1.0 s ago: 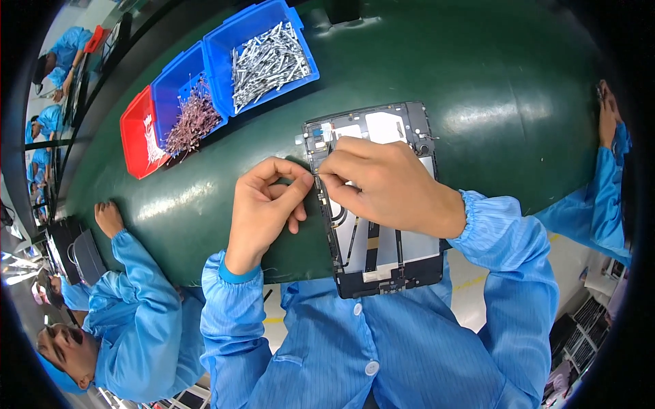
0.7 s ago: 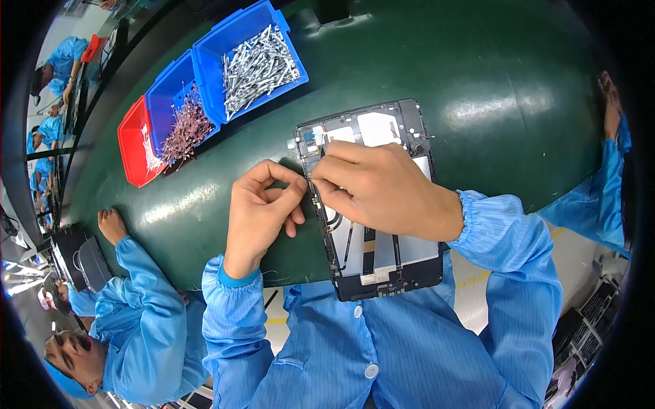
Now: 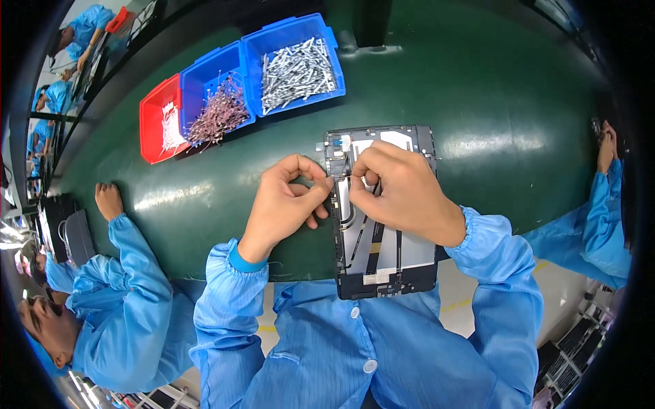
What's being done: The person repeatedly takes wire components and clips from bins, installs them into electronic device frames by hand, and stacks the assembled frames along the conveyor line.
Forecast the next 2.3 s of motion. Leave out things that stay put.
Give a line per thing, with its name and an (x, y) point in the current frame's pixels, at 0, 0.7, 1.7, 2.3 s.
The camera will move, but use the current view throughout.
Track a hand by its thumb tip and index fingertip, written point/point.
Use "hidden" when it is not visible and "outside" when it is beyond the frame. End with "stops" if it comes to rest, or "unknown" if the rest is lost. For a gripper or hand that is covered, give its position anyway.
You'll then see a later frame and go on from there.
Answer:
small silver clip: hidden hidden (340, 157) (334, 180)
left hand: (330, 183)/(321, 179) (336, 162)/(327, 164) (336, 167)/(335, 167) (321, 176)/(327, 174)
right hand: (361, 185)/(365, 178) (291, 92)/(287, 87) (353, 160)/(348, 155) (351, 186)/(348, 177)

